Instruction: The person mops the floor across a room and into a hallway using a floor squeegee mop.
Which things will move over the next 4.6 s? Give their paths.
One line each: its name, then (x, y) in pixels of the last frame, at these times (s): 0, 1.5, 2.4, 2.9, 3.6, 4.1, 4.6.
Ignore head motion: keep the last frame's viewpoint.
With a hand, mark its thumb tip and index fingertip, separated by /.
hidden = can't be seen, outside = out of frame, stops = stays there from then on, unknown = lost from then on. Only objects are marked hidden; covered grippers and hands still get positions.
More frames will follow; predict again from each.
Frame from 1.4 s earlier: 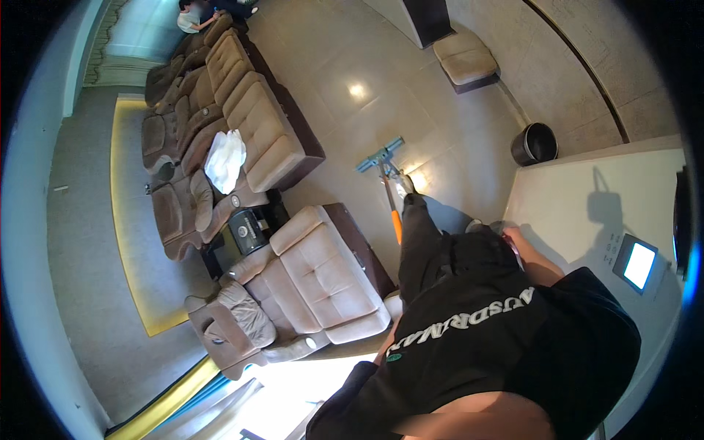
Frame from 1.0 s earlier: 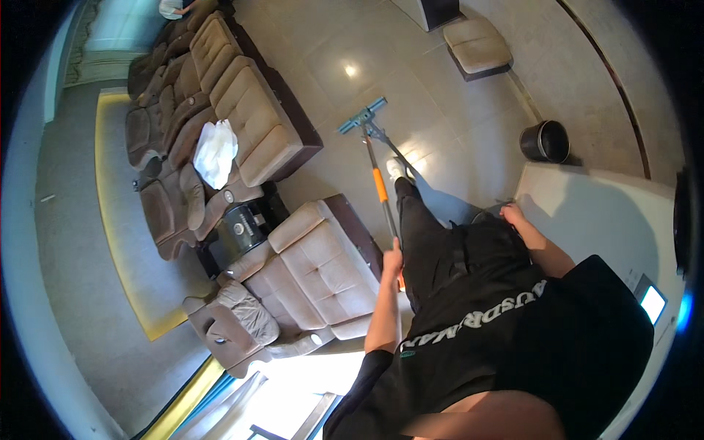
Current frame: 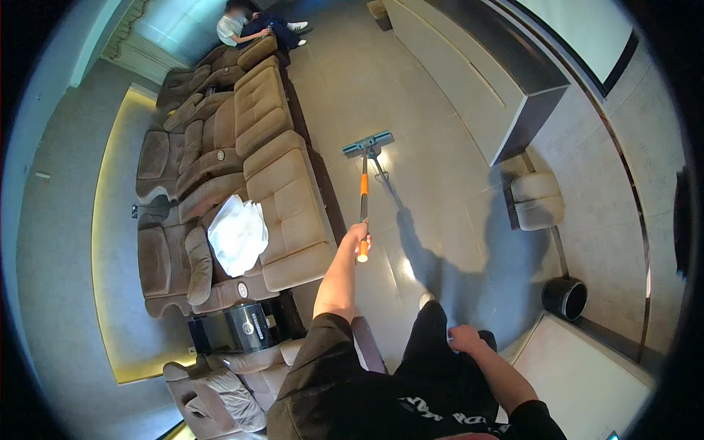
blue squeegee mop with orange grip: (364, 185) (442, 329) (448, 353) (438, 328) (420, 269) (396, 230) (379, 224)
left hand: (367, 222)/(369, 235) (461, 369)/(459, 372) (475, 389)/(476, 393) (468, 371)/(468, 379) (453, 326)/(452, 332) (430, 291)/(427, 297) (409, 288)/(409, 291)
right hand: (452, 337)/(454, 334) (521, 340)/(520, 341) (461, 381)/(462, 387) (454, 364)/(461, 368) (439, 315)/(443, 313) (447, 218)/(437, 219) (406, 281)/(406, 282)

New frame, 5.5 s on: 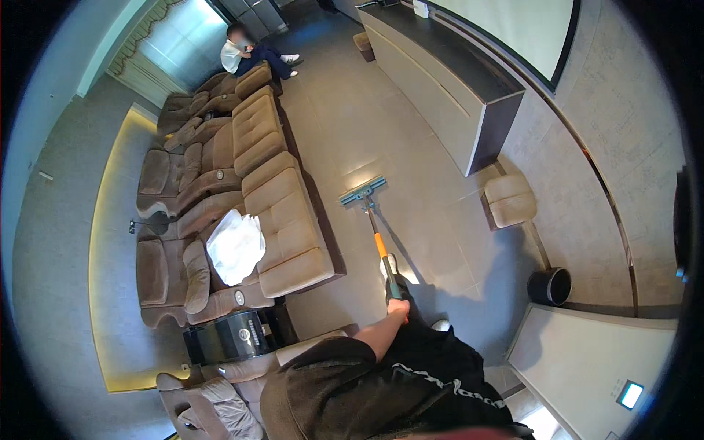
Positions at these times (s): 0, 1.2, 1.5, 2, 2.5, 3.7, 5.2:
blue squeegee mop with orange grip: (381, 244) (352, 192) (374, 205) (387, 217) (361, 183) (386, 226) (353, 165)
left hand: (401, 304)/(400, 307) (369, 249)/(368, 252) (394, 259)/(394, 263) (415, 273)/(416, 276) (387, 237)/(382, 240) (409, 294)/(404, 293) (364, 213)/(362, 216)
right hand: (489, 370)/(488, 374) (459, 299)/(457, 302) (508, 315)/(505, 319) (512, 308)/(509, 310) (475, 284)/(472, 287) (477, 325)/(476, 328) (453, 276)/(451, 278)

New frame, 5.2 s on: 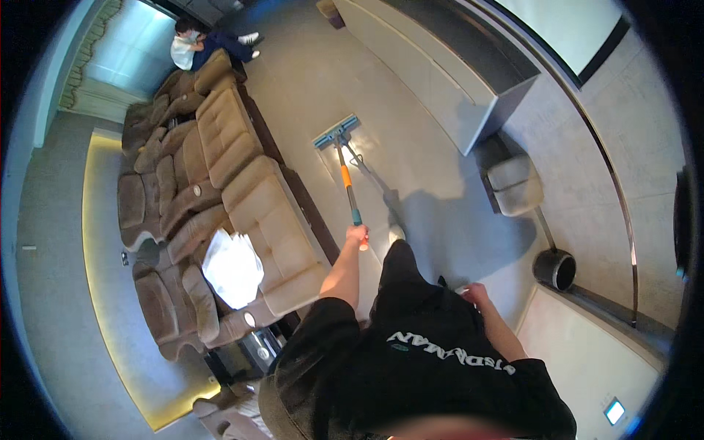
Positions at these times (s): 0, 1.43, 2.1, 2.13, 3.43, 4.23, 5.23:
blue squeegee mop with orange grip: (347, 176) (318, 144) (378, 190) (382, 195) (335, 134) (341, 164) (402, 320)
left hand: (367, 230)/(365, 234) (332, 190)/(333, 192) (412, 248)/(411, 249) (418, 256)/(417, 257) (356, 192)/(356, 194) (368, 223)/(364, 223) (412, 384)/(407, 379)
right hand: (466, 288)/(465, 289) (464, 234)/(458, 233) (504, 293)/(500, 294) (508, 290)/(504, 291) (463, 221)/(461, 223) (481, 239)/(480, 242) (439, 339)/(444, 341)

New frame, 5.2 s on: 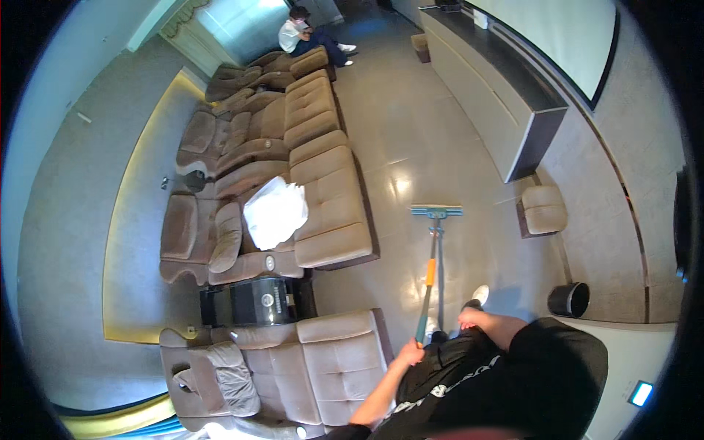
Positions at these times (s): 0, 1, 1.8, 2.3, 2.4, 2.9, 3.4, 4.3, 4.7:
blue squeegee mop with orange grip: (431, 273) (455, 258) (441, 223) (439, 160) (439, 146) (450, 149) (438, 203) (410, 228) (408, 230)
left hand: (422, 350)/(418, 345) (486, 324)/(481, 318) (461, 286)/(452, 275) (465, 203)/(450, 200) (467, 179)/(454, 178) (390, 202)/(390, 201) (423, 399)/(427, 397) (496, 319)/(499, 316) (507, 308)/(509, 308)
right hand: (456, 320)/(459, 324) (467, 301)/(472, 301) (445, 265)/(449, 267) (446, 197)/(452, 199) (452, 180)/(456, 182) (470, 181)/(473, 184) (453, 219)/(458, 223) (403, 234)/(406, 234) (391, 235)/(395, 236)

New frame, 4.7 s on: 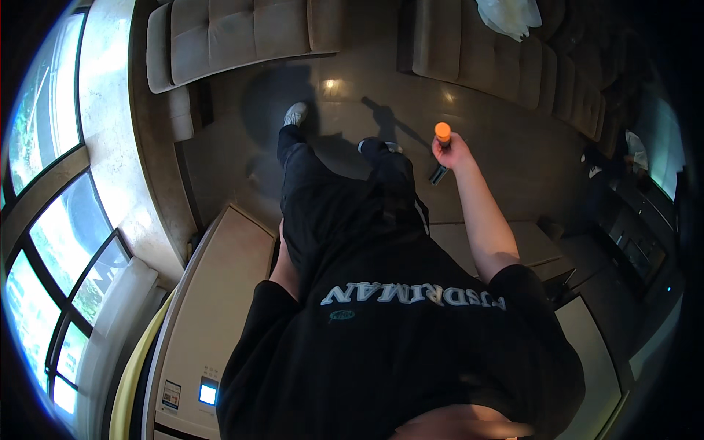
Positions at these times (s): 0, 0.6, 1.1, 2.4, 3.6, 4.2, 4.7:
blue squeegee mop with orange grip: (441, 154) (406, 182) (355, 203) (161, 207) (249, 154) (180, 188) (204, 167)
left hand: (311, 230)/(309, 231) (208, 131)/(211, 131) (230, 132)/(231, 137) (168, 210)/(164, 206) (259, 156)/(257, 152) (186, 189)/(186, 186) (192, 183)/(192, 181)
right hand: (444, 131)/(440, 134) (370, 194)/(371, 194) (303, 209)/(315, 209) (86, 249)/(86, 249) (169, 186)/(167, 189) (113, 241)/(114, 243) (127, 230)/(127, 234)

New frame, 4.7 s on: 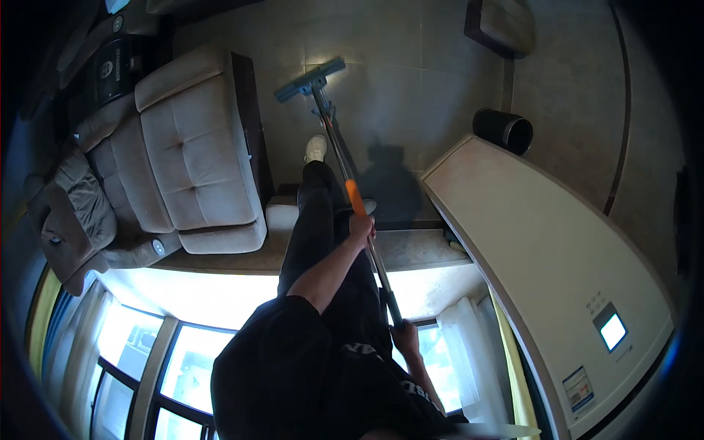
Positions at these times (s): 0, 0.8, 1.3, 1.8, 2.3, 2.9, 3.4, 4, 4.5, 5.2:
blue squeegee mop with orange grip: (356, 201) (317, 136) (391, 252) (371, 181) outside outside (409, 140) (409, 134) (382, 11) outside
left hand: (374, 222)/(372, 222) (340, 173)/(339, 172) (402, 288)/(404, 289) (378, 236)/(377, 236) (300, 77)/(307, 70) (265, 190)/(270, 193) (337, 168)/(339, 171) (275, 148)/(277, 154) (232, 66)/(238, 71) outside
right hand: (392, 326)/(399, 328) (344, 264)/(349, 268) (409, 351)/(411, 354) (380, 298)/(382, 309) (377, 58)/(377, 81) (380, 77)/(383, 99) (444, 262)/(445, 256) (433, 248)/(436, 258) (414, 120)/(421, 140) outside

